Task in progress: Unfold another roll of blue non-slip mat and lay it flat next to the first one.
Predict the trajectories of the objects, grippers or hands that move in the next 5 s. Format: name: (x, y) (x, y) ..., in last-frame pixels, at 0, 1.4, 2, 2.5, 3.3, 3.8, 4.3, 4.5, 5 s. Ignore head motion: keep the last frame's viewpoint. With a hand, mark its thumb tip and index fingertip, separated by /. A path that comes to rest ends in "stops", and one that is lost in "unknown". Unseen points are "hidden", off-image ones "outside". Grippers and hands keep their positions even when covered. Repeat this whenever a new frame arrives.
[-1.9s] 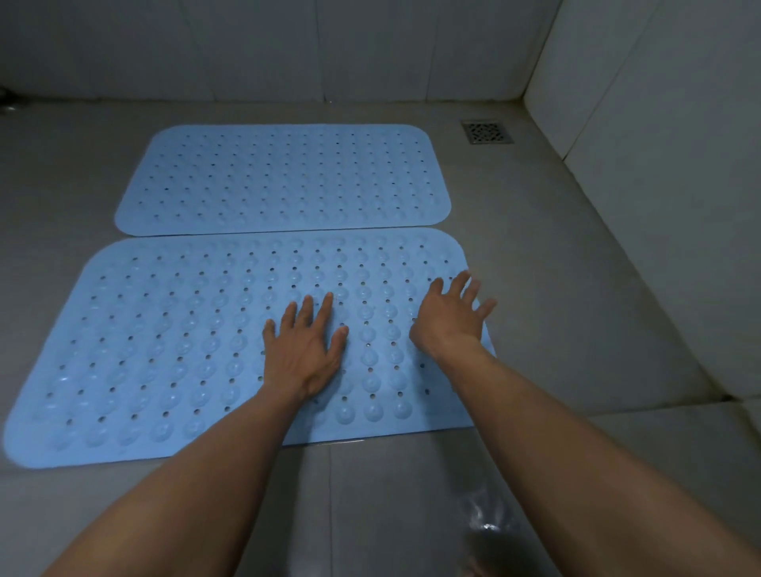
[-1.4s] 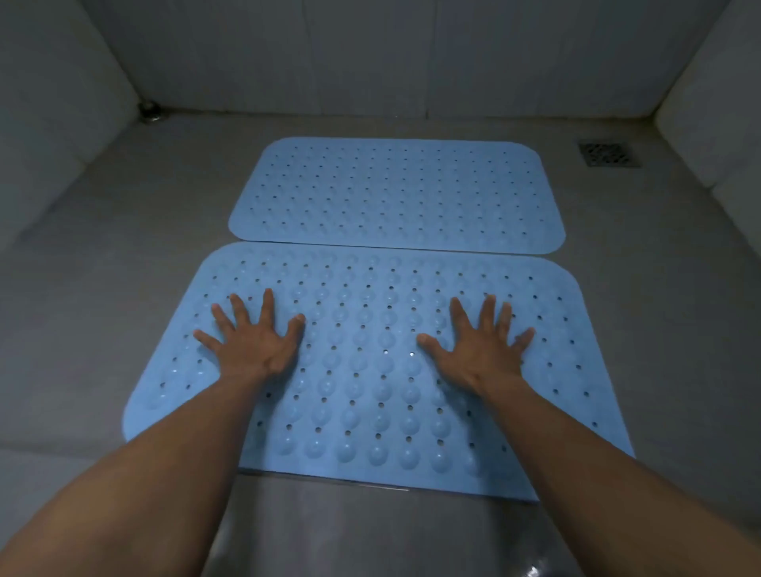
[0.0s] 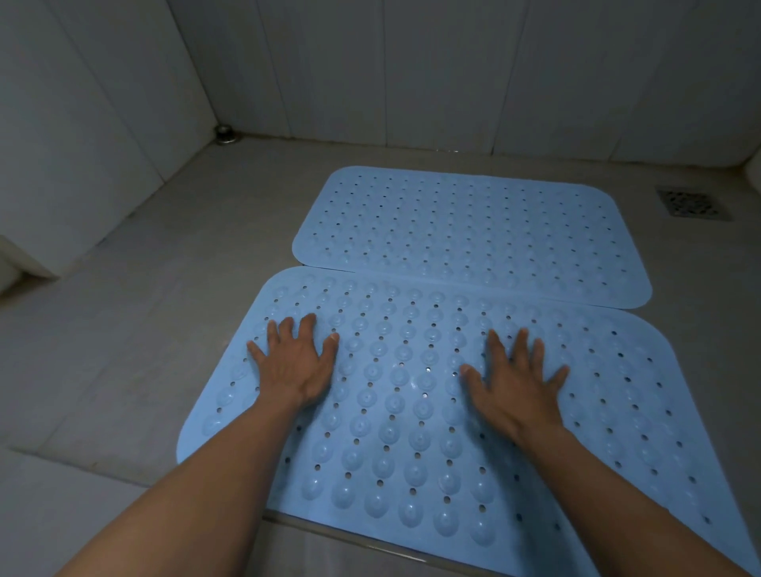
blue non-slip mat: (452, 399) (437, 388) stops
left hand: (335, 332)/(311, 312) (327, 298)/(317, 286) (323, 292)/(319, 264) (332, 286)/(325, 259) (448, 328)/(433, 295) (447, 317)/(435, 284) (320, 371)/(314, 334) (317, 381)/(311, 342) (316, 382)/(309, 344)
right hand: (465, 363)/(495, 329) (335, 294)/(346, 271) (348, 296)/(356, 270) (374, 298)/(380, 268) (477, 325)/(492, 298) (480, 320)/(491, 292) (362, 375)/(382, 338) (357, 394)/(374, 359) (354, 395)/(375, 359)

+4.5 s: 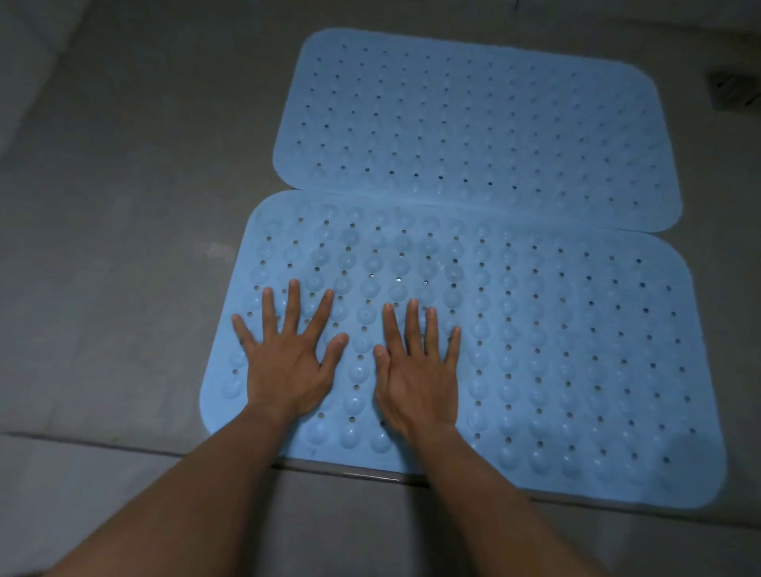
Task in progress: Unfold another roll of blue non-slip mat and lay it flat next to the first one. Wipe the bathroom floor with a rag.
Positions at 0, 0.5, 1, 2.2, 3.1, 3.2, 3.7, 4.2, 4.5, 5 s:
left hand: (339, 336)/(324, 292) (338, 337)/(322, 294) (344, 331)/(327, 288) (568, 382)/(544, 329) (607, 310)/(589, 259) (636, 283)/(620, 226) outside unknown
right hand: (383, 347)/(397, 307) (380, 348)/(398, 307) (396, 357)/(403, 311) (602, 375)/(611, 334) (668, 313)/(671, 272) (699, 291)/(707, 244) outside unknown

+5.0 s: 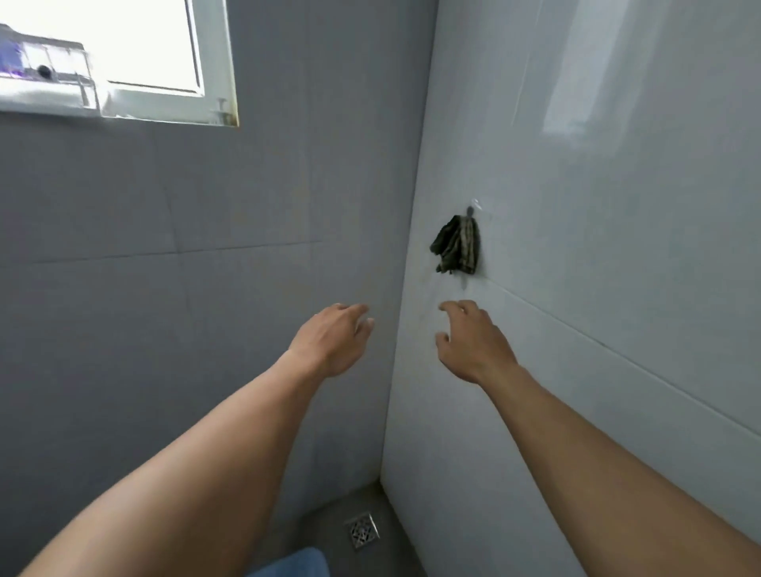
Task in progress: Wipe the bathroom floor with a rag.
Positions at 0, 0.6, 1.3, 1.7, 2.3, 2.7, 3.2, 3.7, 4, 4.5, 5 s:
dark green plaid rag: (457, 244) (454, 236) (434, 226) (338, 253) (192, 384) (162, 465) (161, 567) outside outside outside (198, 576)
left hand: (370, 317)/(366, 308) (434, 231)/(433, 216) (407, 210)/(406, 214) (303, 225)/(303, 230) (143, 367)/(138, 373) (113, 466)/(111, 465) (117, 573)/(120, 568) outside outside outside outside/(178, 566)
right hand: (442, 332)/(443, 306) (461, 228)/(476, 217) (455, 211)/(457, 201) (372, 236)/(368, 234) (230, 353)/(221, 356) (202, 435)/(190, 435) (197, 540)/(190, 542) (184, 570)/(182, 573) (179, 576)/(180, 563) outside/(182, 565) (200, 574)/(211, 551)

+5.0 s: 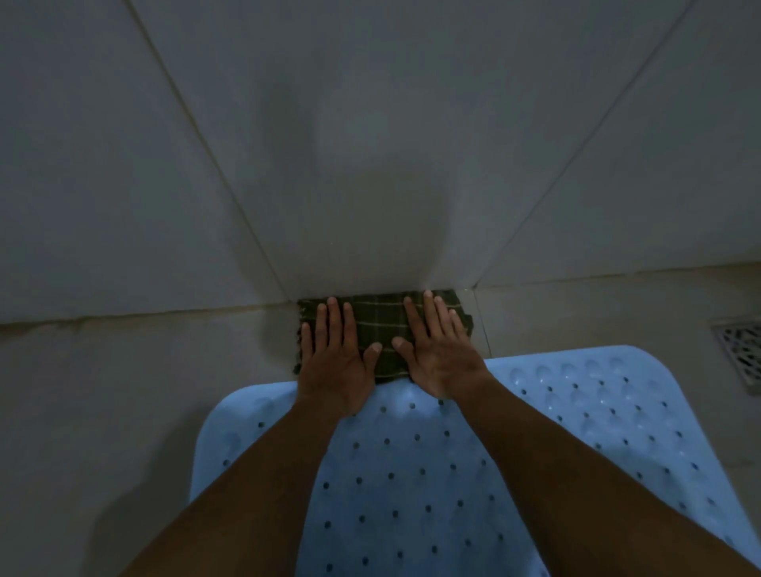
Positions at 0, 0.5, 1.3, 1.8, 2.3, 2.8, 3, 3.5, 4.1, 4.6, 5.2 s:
dark green plaid rag: (380, 333) (390, 331) (532, 325) (589, 319) (658, 352) (721, 398) (756, 425) outside outside outside outside
left hand: (376, 339)/(343, 303) (383, 337)/(349, 303) (528, 336)/(492, 299) (585, 330)/(558, 288) (647, 357)/(634, 311) (709, 400)/(699, 347) (746, 429)/(726, 371) outside/(751, 403) outside/(749, 400) outside/(756, 402) outside
right hand: (395, 336)/(410, 296) (407, 338)/(412, 298) (547, 335)/(552, 295) (599, 328)/(620, 292) (676, 367)/(702, 345) (740, 420)/outside outside outside outside outside outside

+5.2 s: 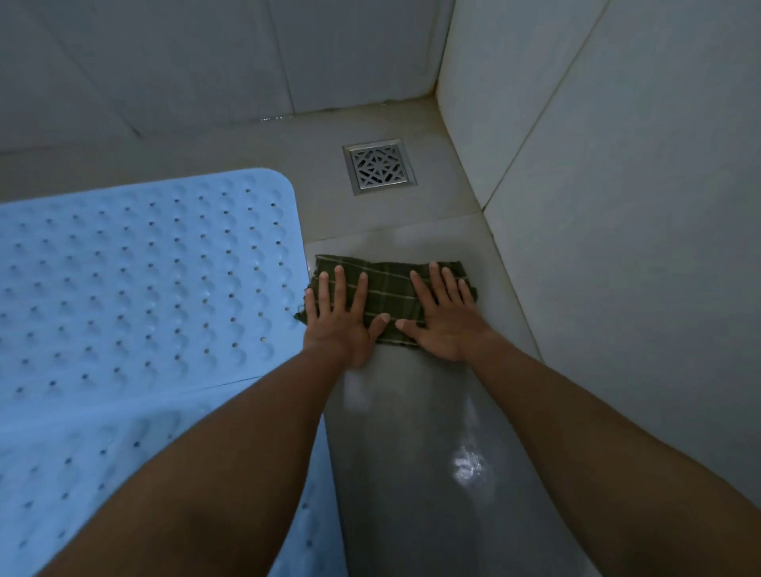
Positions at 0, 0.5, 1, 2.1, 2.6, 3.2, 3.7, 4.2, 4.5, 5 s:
dark green plaid rag: (390, 299) (387, 299) (386, 321) (434, 507) (432, 504) outside outside outside outside outside
left hand: (386, 311)/(360, 272) (377, 308)/(360, 271) (381, 333)/(359, 297) (440, 532)/(393, 468) (439, 523)/(399, 458) outside/(422, 567) outside outside outside outside
right hand: (398, 319)/(414, 271) (399, 306)/(412, 270) (398, 328)/(404, 288) (453, 521)/(449, 451) (452, 520)/(447, 446) outside/(461, 566) outside outside outside outside

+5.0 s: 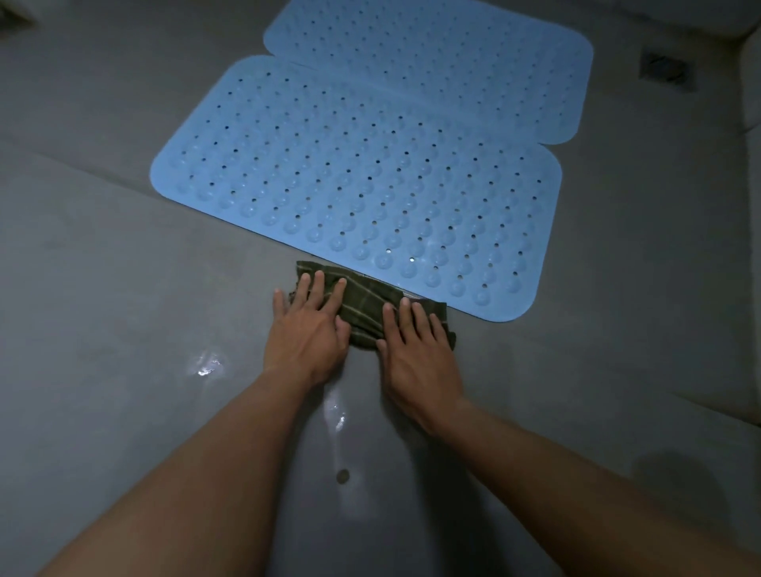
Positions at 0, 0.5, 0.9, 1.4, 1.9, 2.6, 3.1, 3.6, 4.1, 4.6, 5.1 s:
dark green plaid rag: (370, 307) (300, 273) (213, 243) (123, 190) (91, 148) (108, 104) (105, 104) (116, 94) (146, 75) (181, 47) (180, 40)
left hand: (341, 315)/(339, 274) (270, 278)/(269, 239) (182, 248)/(184, 213) (109, 189)/(103, 168) (75, 143)/(76, 121) (93, 101)/(88, 80) (92, 100)/(86, 80) (108, 91)/(100, 66) (138, 67)/(132, 46) (174, 41)/(163, 18) (172, 37)/(160, 15)
right hand: (385, 342)/(395, 314) (308, 302)/(311, 269) (214, 263)/(220, 240) (132, 218)/(117, 184) (72, 166)/(93, 153) (109, 124)/(117, 100) (113, 121)/(127, 100) (121, 97)/(140, 78) (148, 80)/(168, 57) (183, 47)/(206, 31) (185, 45)/(213, 35)

